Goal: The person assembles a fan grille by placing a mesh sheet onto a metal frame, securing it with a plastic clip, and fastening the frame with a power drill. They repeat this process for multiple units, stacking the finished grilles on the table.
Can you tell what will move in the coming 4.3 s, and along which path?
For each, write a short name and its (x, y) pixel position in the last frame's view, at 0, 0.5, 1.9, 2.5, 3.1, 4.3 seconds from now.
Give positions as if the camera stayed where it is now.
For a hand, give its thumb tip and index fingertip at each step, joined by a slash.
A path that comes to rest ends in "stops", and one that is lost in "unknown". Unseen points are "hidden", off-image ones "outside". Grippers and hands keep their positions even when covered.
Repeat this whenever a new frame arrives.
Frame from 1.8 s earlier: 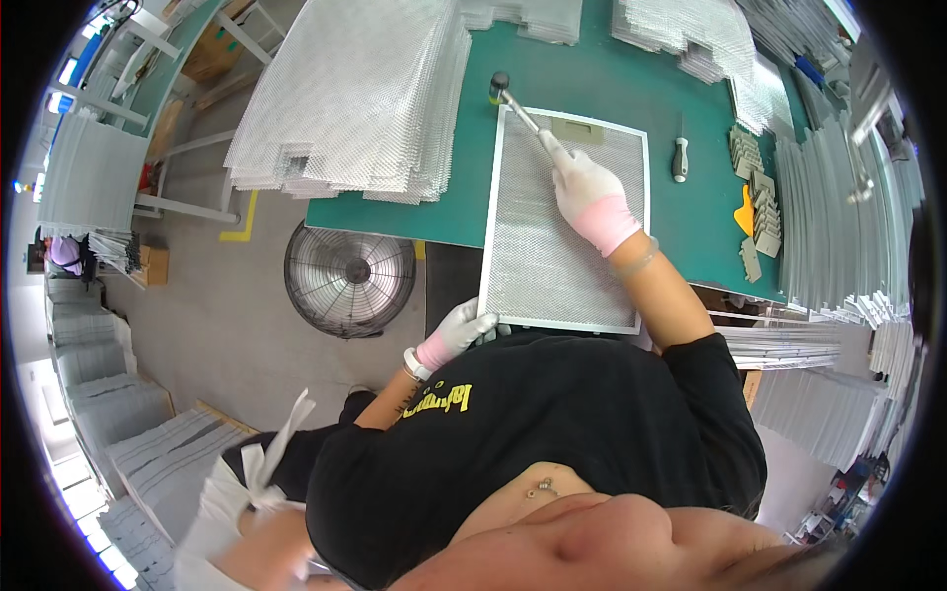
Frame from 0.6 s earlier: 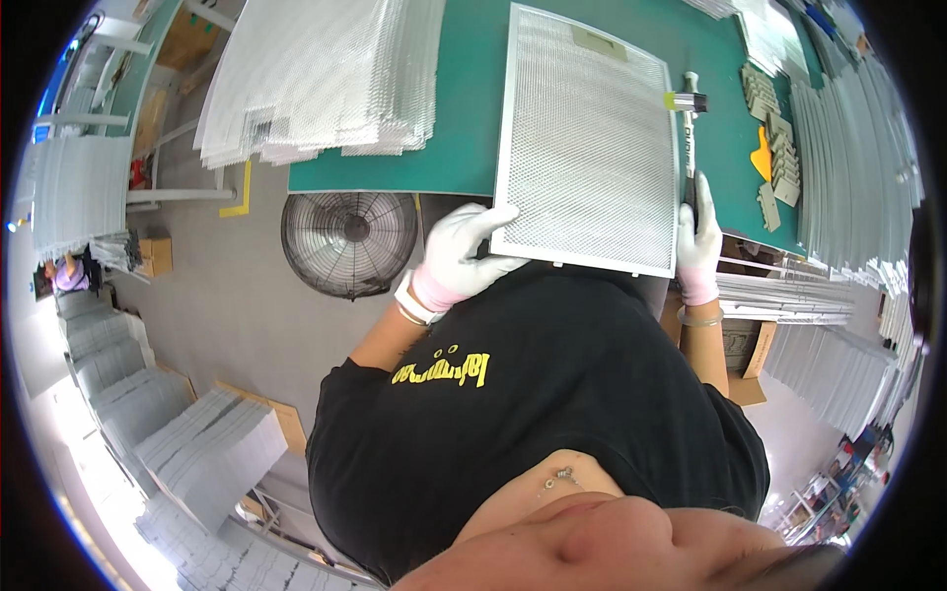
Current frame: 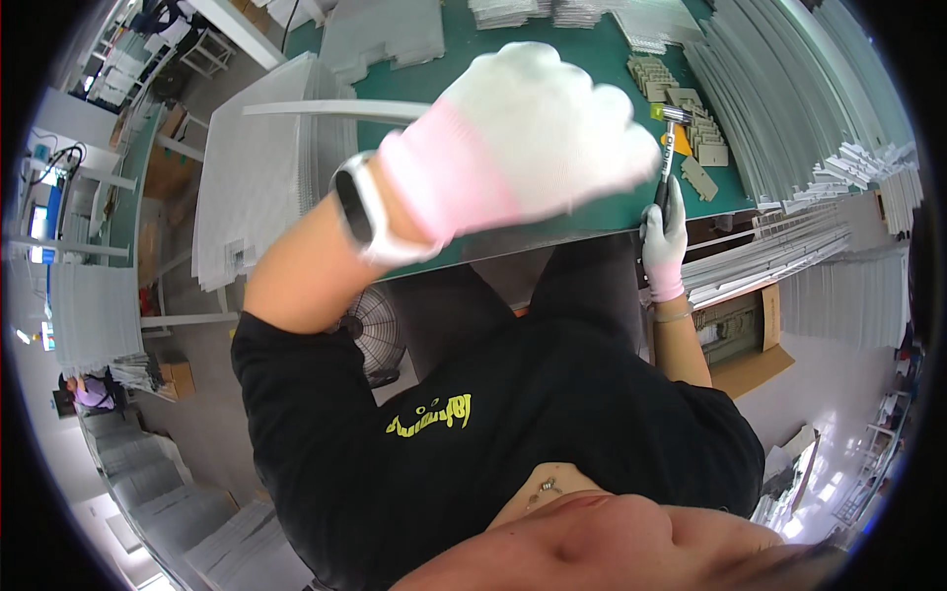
aluminium-framed mesh grille: (392, 112) (454, 104) (406, 100) (520, 171) hidden (817, 31)
black-handled mallet: (667, 157) (697, 179) (647, 95) (626, 144) stops
left hand: (599, 163)/(599, 145) (558, 79)/(553, 57) (575, 78)/(546, 71) (316, 200)/(403, 197) (291, 229)/(251, 180) (299, 213)/(267, 202)
right hand: (655, 208)/(667, 178) (662, 202)/(646, 188) (671, 157)/(661, 112) (611, 170)/(617, 136) (892, 236)/(890, 214) (843, 160)/(848, 144)

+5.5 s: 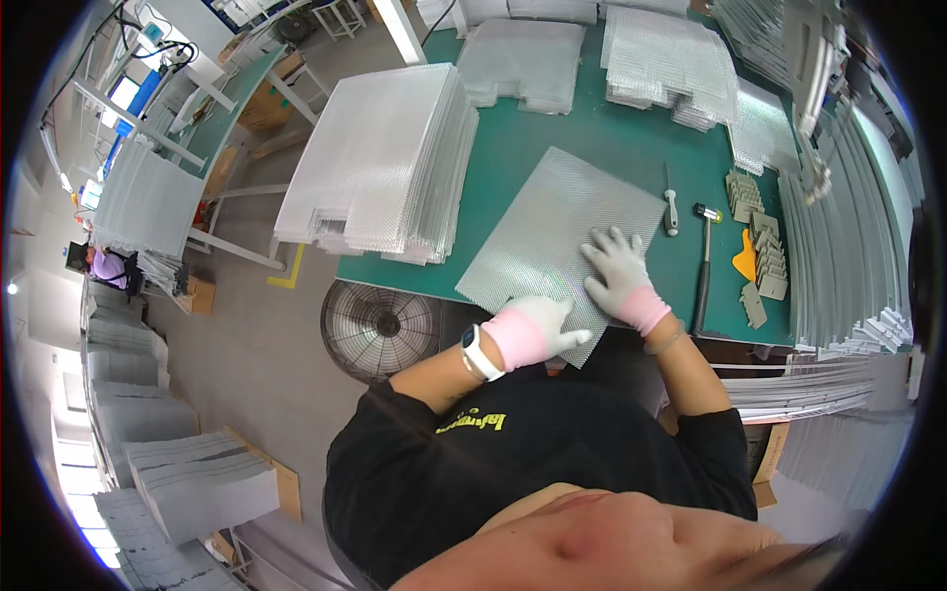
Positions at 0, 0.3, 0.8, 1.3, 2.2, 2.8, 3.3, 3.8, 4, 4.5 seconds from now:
notched silver mesh sheet: (559, 244) (554, 228) (549, 221) (547, 224) (507, 238) stops
fine grey mesh sheet: (521, 62) (521, 62) (511, 57) (518, 63) (612, 217) (613, 228) stops
round black floor fan: (383, 328) (383, 328) (383, 328) (383, 328) (383, 328) (348, 307) (354, 304) stops
left hand: (583, 337)/(567, 300) (537, 283)/(531, 239) (546, 287)/(539, 241) (552, 283)/(546, 237) (424, 343)/(419, 333) (390, 345)/(376, 330) (404, 352)/(391, 337) (389, 349)/(373, 334) (369, 345)/(354, 331) (376, 344)/(361, 329)
right hand: (592, 280)/(588, 244) (574, 200)/(565, 182) (547, 61)/(550, 46) (537, 49)/(536, 23) (672, 296)/(680, 267) unknown

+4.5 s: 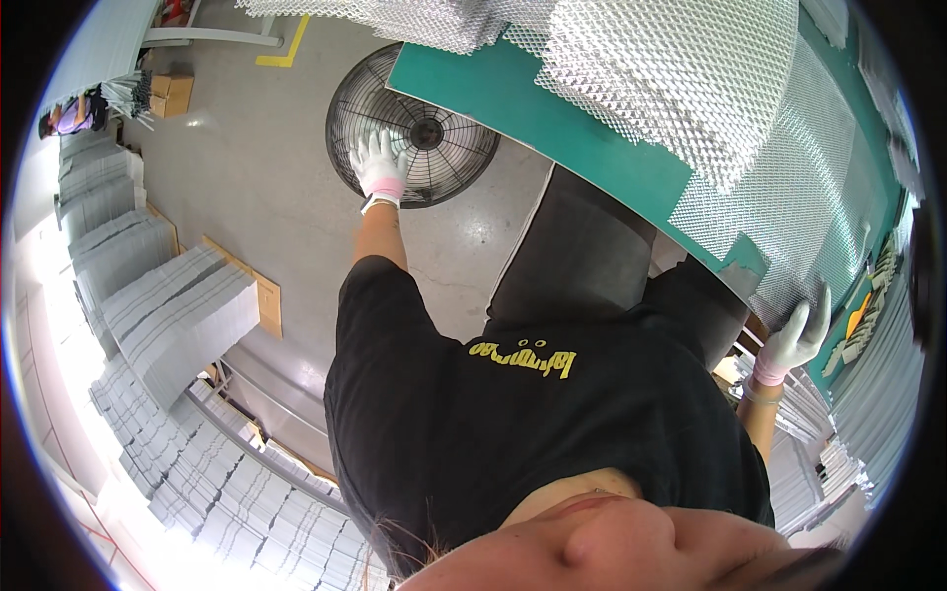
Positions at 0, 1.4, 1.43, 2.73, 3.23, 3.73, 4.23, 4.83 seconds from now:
fine grey mesh sheet: (811, 214) (810, 264) (811, 264) (810, 228) (805, 215) (784, 187) stops
left hand: (403, 154)/(384, 130) (369, 135)/(322, 116) (370, 135)/(323, 116) (394, 147)/(344, 127) (401, 151)/(350, 129) (418, 173)/(379, 152) (500, 222)/(498, 219) (403, 169)/(365, 141)
right hand: (808, 306)/(826, 285) (812, 302)/(828, 285) (812, 302)/(828, 285) (808, 298)/(826, 282) (805, 298)/(824, 281) (796, 292)/(817, 276) (788, 284)/(811, 268) (786, 282)/(809, 264)

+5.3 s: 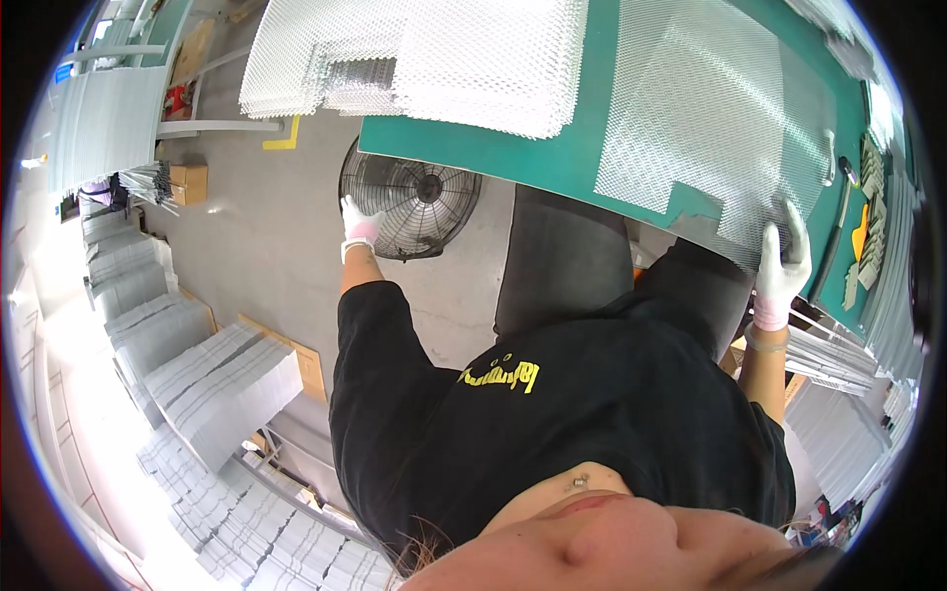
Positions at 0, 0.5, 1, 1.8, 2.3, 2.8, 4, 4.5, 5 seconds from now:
fine grey mesh sheet: (728, 140) (728, 141) (729, 144) (782, 162) (819, 158) hidden (775, 195) (737, 125) (745, 113)
right hand: (771, 226)/(785, 200) (771, 226)/(786, 202) (771, 228)/(786, 202) (785, 234)/(799, 210) (791, 239)/(805, 214) (793, 240)/(805, 217) (789, 228)/(802, 204) (791, 210)/(806, 184) (785, 211)/(795, 182)

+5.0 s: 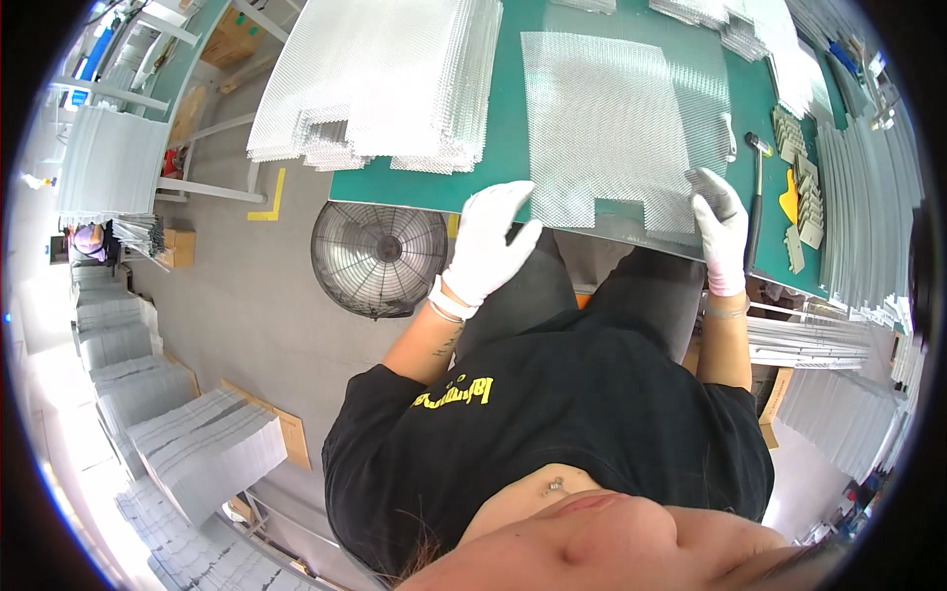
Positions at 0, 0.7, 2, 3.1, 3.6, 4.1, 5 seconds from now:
fine grey mesh sheet: (639, 126) (631, 130) (639, 132) (667, 146) (654, 152) (653, 149) (634, 141)
left hand: (532, 226)/(528, 193) (538, 261)/(549, 234) (367, 573)/(371, 546) unknown
right hand: (694, 198)/(700, 170) (683, 191)/(684, 166) (698, 202)/(699, 177) (707, 206)/(722, 172) (705, 209)/(720, 177) (706, 194)/(716, 165) (685, 226)/(696, 194)

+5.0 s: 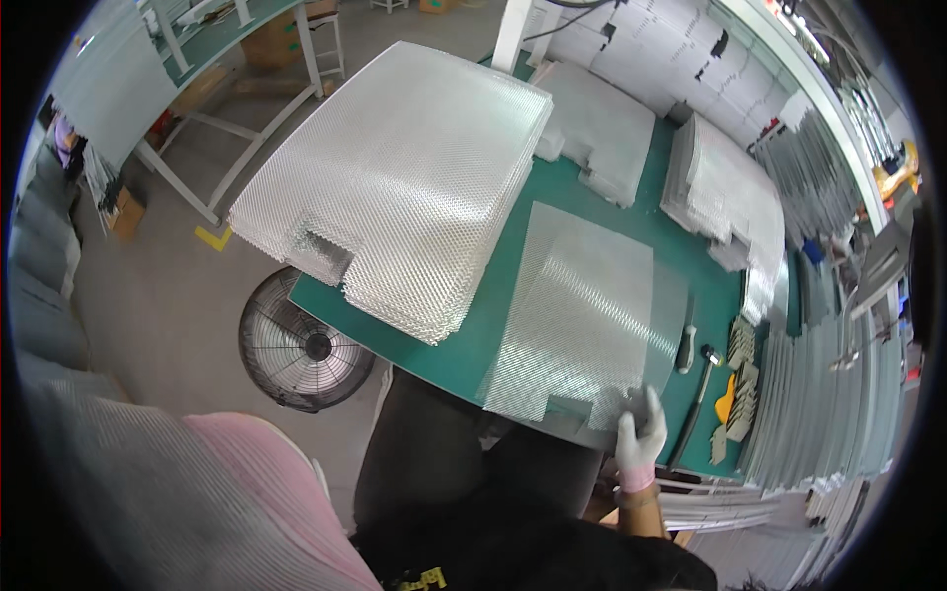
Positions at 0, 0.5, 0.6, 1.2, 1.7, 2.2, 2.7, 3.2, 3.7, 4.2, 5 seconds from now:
fine grey mesh sheet: (599, 332) (600, 335) (601, 332) (610, 335) (642, 332) (657, 347) (652, 346) (663, 357) (635, 422) (618, 330) (588, 326)
left hand: (361, 521)/(333, 471) (403, 570)/(390, 539) (404, 579)/(397, 549) (165, 307)/(144, 256) (282, 348)/(248, 319) (283, 343)/(247, 325) (295, 357)/(273, 340) (332, 386)/(341, 361) (350, 390)/(354, 377) (375, 386)/(369, 374) (512, 364)/(495, 301)
right hand: (623, 418)/(641, 391) (628, 417)/(648, 388) (631, 410)/(652, 382) (635, 412)/(654, 384) (651, 407)/(670, 379) (652, 407)/(671, 381) (654, 405)/(673, 378) (653, 410)/(672, 385) (660, 419)/(679, 395) (635, 411)/(654, 385) (633, 392)/(657, 355)

